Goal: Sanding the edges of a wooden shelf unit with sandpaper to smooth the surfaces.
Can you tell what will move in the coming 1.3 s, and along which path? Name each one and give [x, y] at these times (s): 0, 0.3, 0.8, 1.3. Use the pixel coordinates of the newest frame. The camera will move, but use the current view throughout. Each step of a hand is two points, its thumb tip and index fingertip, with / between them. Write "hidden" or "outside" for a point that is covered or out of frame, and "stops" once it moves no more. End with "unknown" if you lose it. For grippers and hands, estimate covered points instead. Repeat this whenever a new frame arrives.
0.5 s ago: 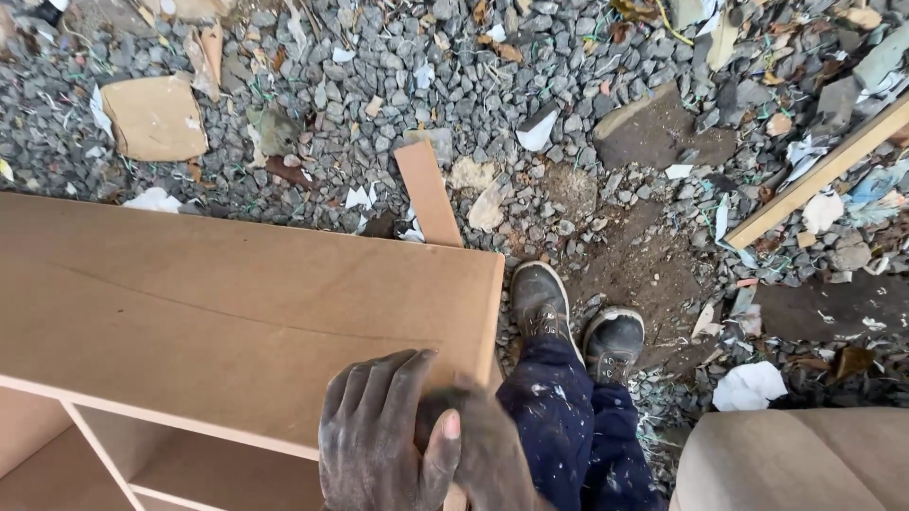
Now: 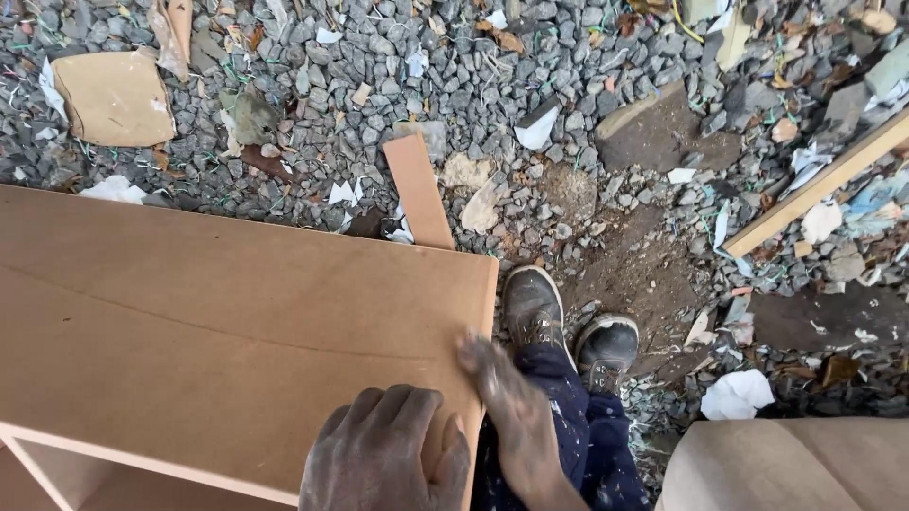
brown sandpaper sheet: [462, 443] [490, 451] [553, 468] outside
left hand: [454, 427]/[429, 426] [454, 423]/[426, 431] [467, 419]/[447, 418] outside
right hand: [502, 385]/[462, 340] [477, 278]/[459, 261] [601, 432]/[570, 396] outside

